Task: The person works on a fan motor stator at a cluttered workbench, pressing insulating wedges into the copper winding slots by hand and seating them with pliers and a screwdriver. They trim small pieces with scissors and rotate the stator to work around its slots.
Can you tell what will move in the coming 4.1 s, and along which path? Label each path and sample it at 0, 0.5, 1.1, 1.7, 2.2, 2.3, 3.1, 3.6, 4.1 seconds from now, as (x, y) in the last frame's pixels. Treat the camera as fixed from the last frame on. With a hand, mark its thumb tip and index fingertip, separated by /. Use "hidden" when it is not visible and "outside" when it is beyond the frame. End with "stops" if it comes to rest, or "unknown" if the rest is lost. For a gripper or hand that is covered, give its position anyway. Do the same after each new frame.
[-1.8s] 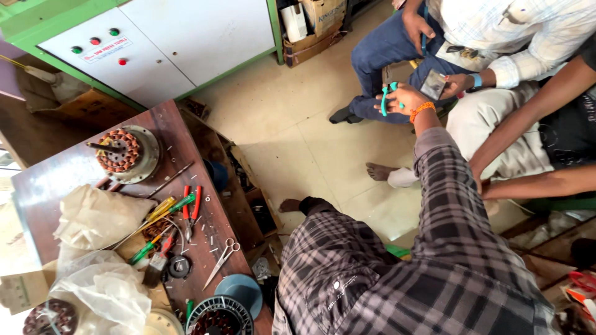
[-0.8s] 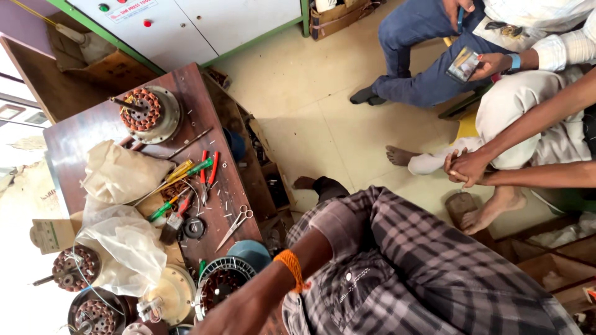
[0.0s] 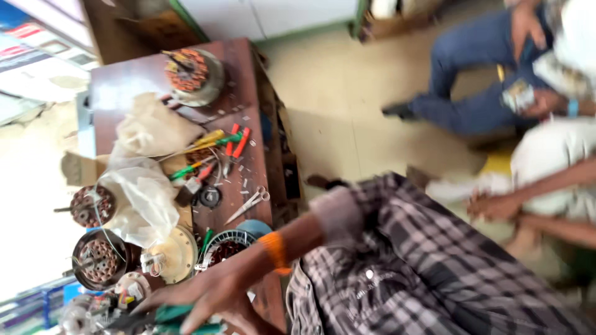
teal-handled pliers: (163, 318) (309, 222) (303, 218) (251, 252) (240, 259) (239, 259) (279, 183) (262, 175) (222, 149)
copper-wound stator with shaft: (226, 254) (229, 266) (232, 260) (225, 255) (227, 247) (226, 247) (220, 254) (217, 256) (223, 263)
small white insulating wedge: hidden hidden hidden hidden hidden hidden (243, 190) (235, 179) (235, 179)
left hand: (224, 267)/(199, 274) (215, 286)/(208, 288) (227, 274)/(207, 271) (228, 259)/(207, 262) (233, 256)/(209, 256) (233, 257)/(208, 256) (221, 261)/(199, 260) (222, 263)/(199, 258) (221, 277)/(213, 253)
right hand: (195, 329)/(150, 308) (336, 221)/(294, 219) (323, 219)/(287, 208) (274, 246)/(235, 243) (269, 248)/(227, 252) (267, 252)/(229, 252) (286, 192)/(272, 182) (280, 172)/(247, 169) (230, 168)/(222, 169)

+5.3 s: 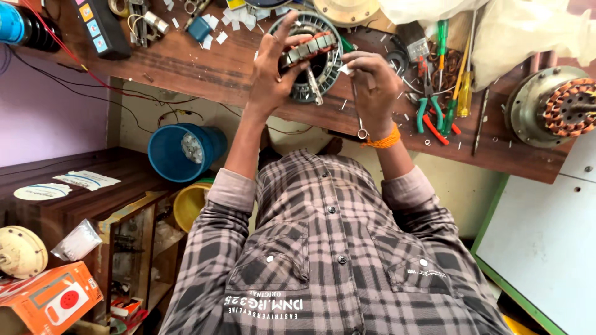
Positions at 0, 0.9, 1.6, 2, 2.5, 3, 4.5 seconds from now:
copper-wound stator with shaft: (307, 51) (302, 47) (305, 55) (309, 53) (310, 64) (310, 52) (299, 75)
small white insulating wedge: (345, 69) (317, 44) (308, 51) (310, 58) (311, 74) (309, 59) (307, 98)
left hand: (307, 64)/(292, 14) (305, 58)/(309, 25) (314, 64)/(317, 32) (304, 63)/(309, 31) (306, 84)/(312, 48) (308, 70)/(314, 35) (304, 103)/(304, 61)
right hand: (351, 65)/(353, 64) (325, 45)/(322, 40) (321, 51)/(315, 44) (317, 62)/(317, 53) (315, 78)/(316, 69) (316, 66)/(312, 53) (317, 100)/(314, 66)

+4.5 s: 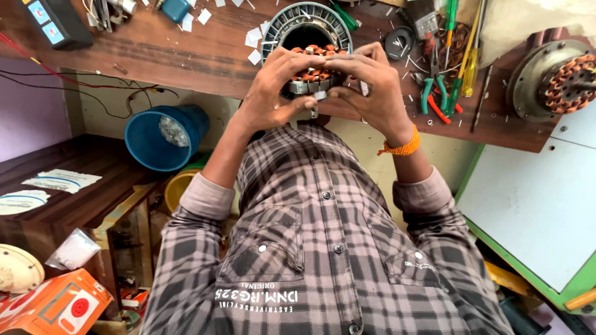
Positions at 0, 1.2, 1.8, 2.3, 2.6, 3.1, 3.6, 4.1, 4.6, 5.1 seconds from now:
small green-handled screwdriver: (343, 15) (343, 15) (343, 15) (343, 15) (343, 15) (343, 15) (343, 15) (343, 15) (394, 53) (404, 93)
left hand: (319, 103)/(320, 59) (315, 94)/(303, 68) (318, 91)/(306, 68) (323, 91)/(309, 70) (324, 90)/(310, 69) (324, 85)/(310, 68) (304, 93)/(306, 71) (289, 90)/(306, 66) (313, 98)/(314, 64) (306, 98)/(318, 71)
right hand: (330, 96)/(329, 62) (324, 96)/(322, 62) (325, 93)/(323, 62) (330, 92)/(327, 63) (331, 90)/(328, 62) (334, 90)/(330, 62) (403, 101)/(400, 95) (360, 37)/(365, 25) (412, 39)/(415, 33) (397, 80)/(411, 69)

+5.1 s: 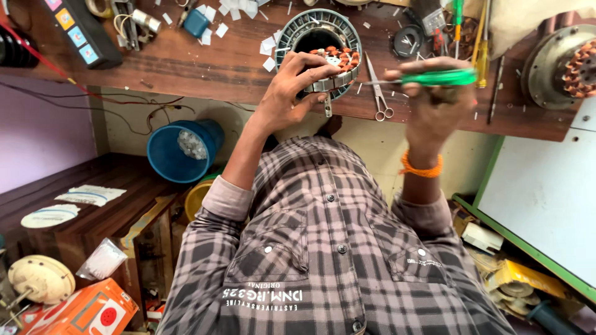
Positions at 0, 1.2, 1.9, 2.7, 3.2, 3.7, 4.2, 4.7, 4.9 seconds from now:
small green-handled screwdriver: (424, 79) (350, 82) (372, 87) (364, 118) (369, 114) (343, 113) (362, 116) (407, 96) (405, 92)
left hand: (324, 98)/(335, 69) (328, 96)/(340, 67) (329, 98)/(340, 62) (335, 88)/(343, 63) (324, 92)/(334, 59) (326, 96)/(337, 64) (335, 92)/(345, 65) (329, 97)/(336, 69) (327, 96)/(339, 67)
right hand: (413, 72)/(427, 61) (355, 70)/(359, 56) (372, 76)/(379, 59) (366, 107)/(365, 96) (371, 104)/(374, 93) (347, 100)/(350, 91) (362, 106)/(366, 98) (403, 92)/(401, 81) (392, 91)/(391, 80)

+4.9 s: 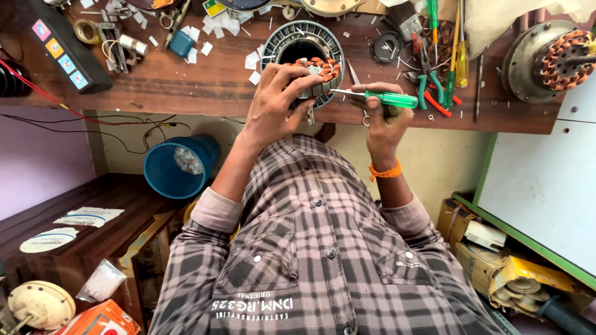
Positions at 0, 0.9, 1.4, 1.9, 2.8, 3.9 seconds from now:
copper-wound stator with shaft: (312, 75) (316, 79) (312, 74) (313, 63) stops
small green-handled screwdriver: (378, 97) (367, 113) (406, 97) (391, 74) (356, 40) (362, 33)
left hand: (311, 105)/(319, 77) (313, 103)/(326, 63) (315, 104)/(319, 71) (312, 80)/(319, 49) (314, 67)/(318, 40) (314, 68)/(323, 45)
right hand: (372, 95)/(371, 85) (358, 105)/(360, 97) (402, 94)/(396, 86) (377, 71)/(376, 62) (337, 44)/(336, 39) (336, 38)/(340, 29)

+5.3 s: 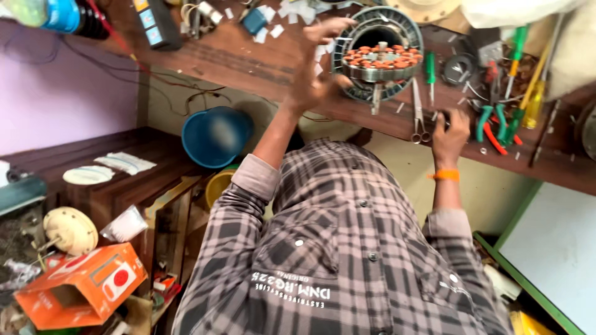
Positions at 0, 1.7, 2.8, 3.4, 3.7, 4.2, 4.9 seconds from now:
steel scissors: (418, 114) hidden (307, 115) (311, 113) (342, 101) (326, 112) (374, 118)
white insulation paper piece: hidden hidden (291, 98) (288, 94) (276, 93) hidden hidden
left hand: (344, 75)/(334, 37) (243, 90)/(246, 88) (282, 92)/(284, 88) (280, 87)/(283, 82) (272, 88)/(280, 78) (307, 134)/(304, 99) (324, 135)/(330, 137)
right hand: (439, 111)/(443, 108) (398, 53)/(424, 8) (325, 166)/(311, 143) (330, 162)/(324, 146) (333, 149)/(332, 132) (326, 128)/(320, 110) (331, 130)/(342, 121)

